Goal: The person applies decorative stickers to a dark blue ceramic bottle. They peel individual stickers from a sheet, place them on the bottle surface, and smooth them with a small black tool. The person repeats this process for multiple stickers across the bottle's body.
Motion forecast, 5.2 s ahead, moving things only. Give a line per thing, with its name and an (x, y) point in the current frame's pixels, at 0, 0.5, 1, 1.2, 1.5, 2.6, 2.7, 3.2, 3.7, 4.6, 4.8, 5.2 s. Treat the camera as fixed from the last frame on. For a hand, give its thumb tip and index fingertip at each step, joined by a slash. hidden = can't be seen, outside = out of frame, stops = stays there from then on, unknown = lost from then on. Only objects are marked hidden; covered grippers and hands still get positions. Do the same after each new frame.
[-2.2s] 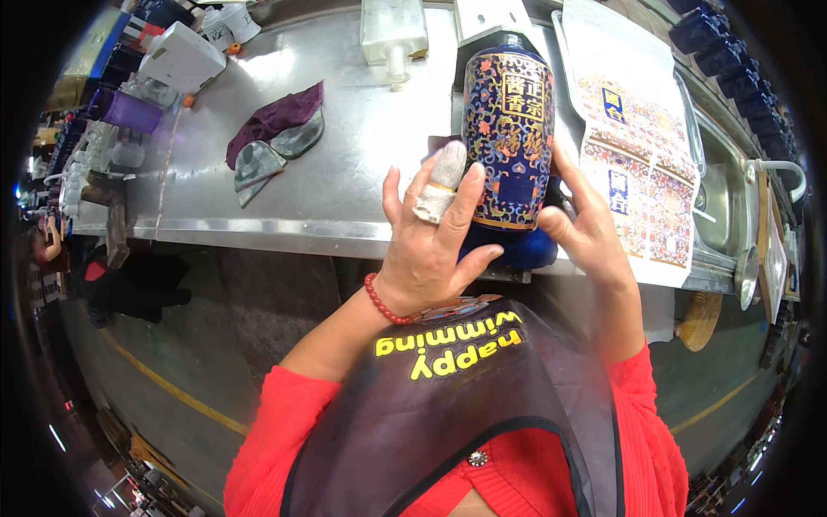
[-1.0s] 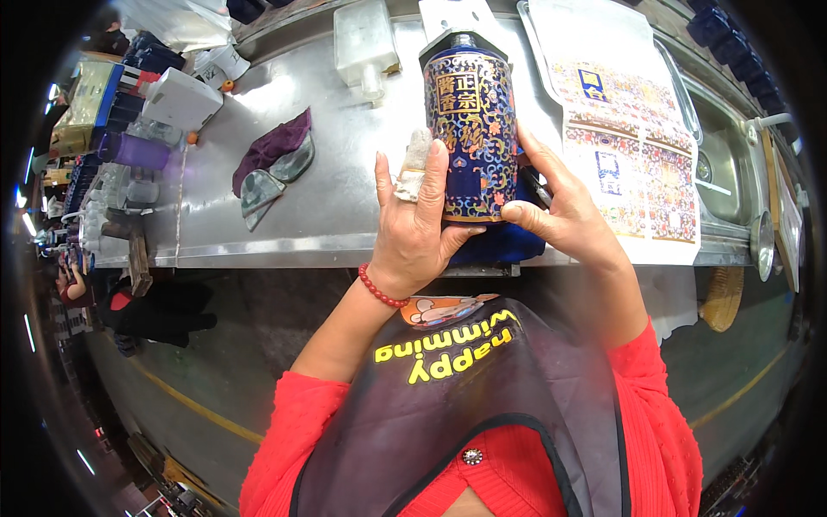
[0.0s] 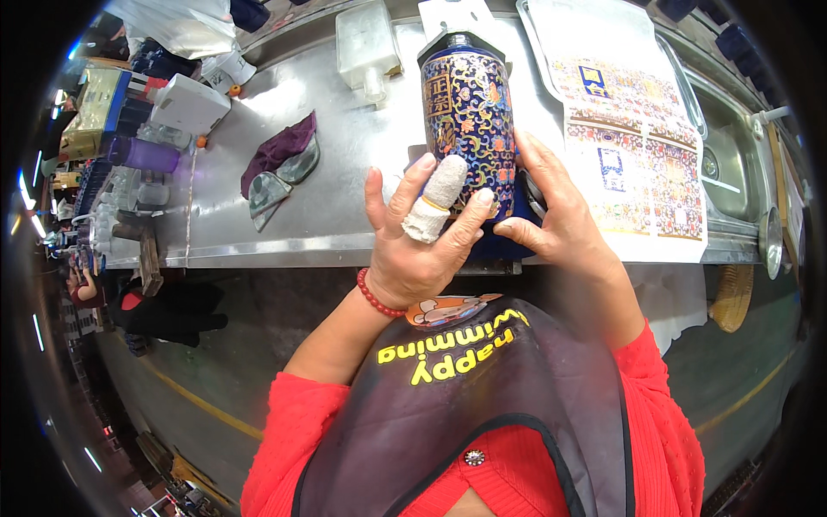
small black scraper tool: (535, 196) (535, 196) (535, 196) (535, 196) (543, 200) (569, 212) (572, 211) (558, 220) (541, 227) (547, 222) (542, 226) (533, 230)
left hand: (471, 226)/(484, 198) (458, 235)/(458, 190) (466, 237)/(471, 192) (480, 219)/(467, 159) (469, 225)/(448, 170) (473, 248)/(485, 215) (475, 250)/(482, 214) (472, 254)/(476, 214) (474, 253)/(480, 215) (465, 210)/(455, 165) (467, 213)/(452, 162) (465, 218)/(451, 163)
right hand: (492, 232)/(516, 130) (482, 214)/(518, 122) (499, 204)/(518, 128) (508, 214)/(519, 135) (512, 234)/(491, 192) (559, 207)/(575, 177) (556, 207)/(573, 178) (542, 214)/(543, 183) (534, 221)/(529, 193) (536, 214)/(532, 189) (532, 220)/(527, 196) (521, 223)/(517, 202)

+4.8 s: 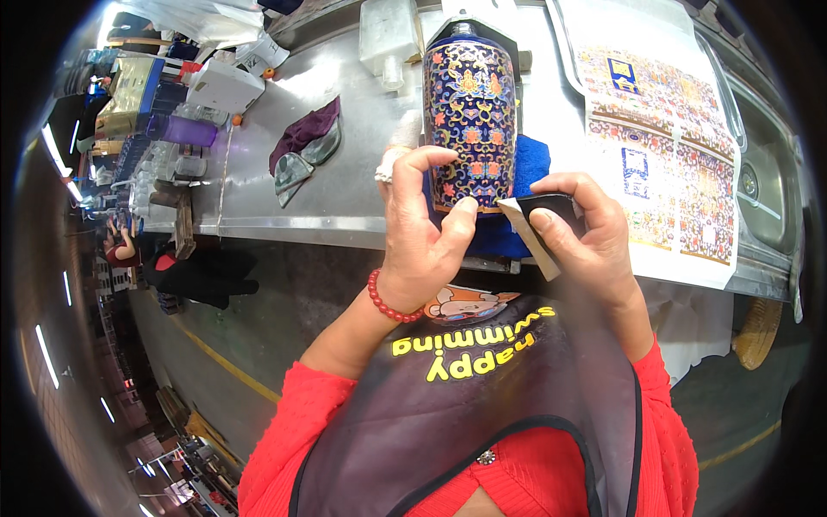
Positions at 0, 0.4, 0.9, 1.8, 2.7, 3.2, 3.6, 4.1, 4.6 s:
small black scraper tool: (536, 226) (527, 230) (525, 231) (519, 231) hidden hidden hidden hidden hidden
left hand: (466, 206)/(450, 154) (466, 210)/(450, 154) (468, 210)/(453, 155) (468, 208)/(453, 153) (474, 199)/(434, 123) (478, 202)/(453, 117) (460, 200)/(424, 114) (474, 194)/(424, 93) (479, 195)/(432, 92)
right hand: (535, 218)/(532, 193) (523, 221)/(520, 198) (517, 217)/(518, 195) (516, 217)/(518, 196) (537, 232)/(511, 197) (538, 236)/(508, 201) stops

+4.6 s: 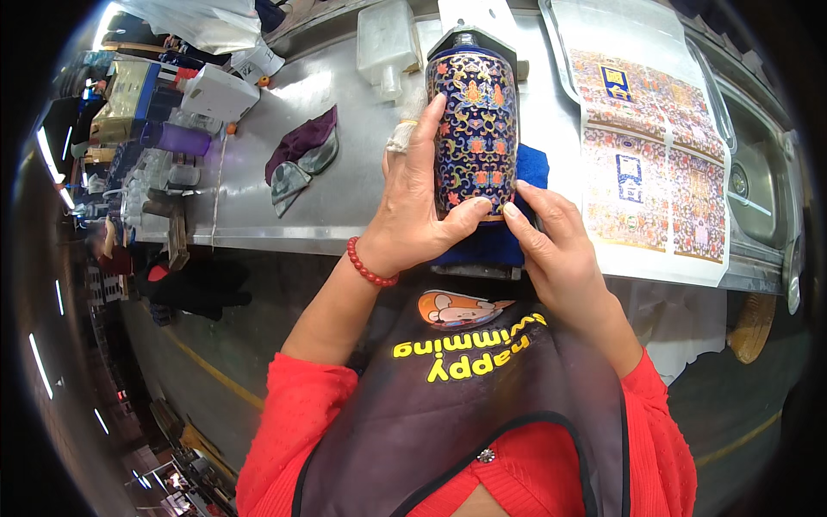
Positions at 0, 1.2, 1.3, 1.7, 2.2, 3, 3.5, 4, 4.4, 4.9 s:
small black scraper tool: hidden hidden hidden hidden hidden hidden (492, 180) (473, 208) (499, 181) (484, 221)
left hand: (480, 203)/(434, 102) (468, 247)/(487, 228) (470, 245)/(493, 231) (458, 240)/(479, 236) (446, 237)/(463, 230) (468, 230)/(492, 225) (478, 222)/(427, 148) (488, 224)/(426, 136) (492, 220)/(435, 125) (488, 226)/(430, 129)
right hand: (534, 244)/(507, 209) (540, 239)/(513, 204) (540, 240)/(513, 204) (542, 240)/(512, 204) (540, 242)/(511, 205) (549, 225)/(539, 188) (487, 170)/(486, 156) (490, 214)/(473, 200) (514, 197)/(503, 182) (497, 224)/(490, 203)

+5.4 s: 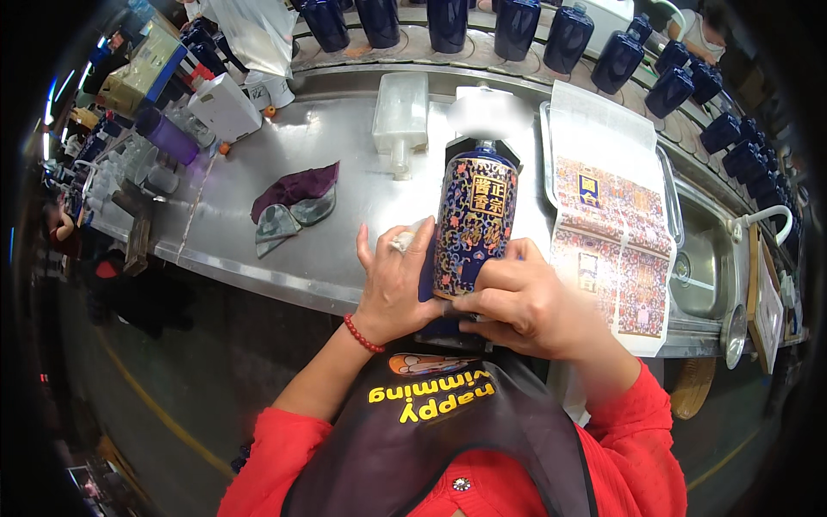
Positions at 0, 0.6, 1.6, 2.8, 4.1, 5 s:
small black scraper tool: (468, 311) (476, 274) (506, 250) (483, 331) (513, 303) (517, 302)
right hand: (472, 308)/(469, 301) (479, 275)/(477, 271) (515, 264)/(504, 256) (490, 344)/(487, 330) (504, 301)/(515, 289) (509, 303)/(521, 290)

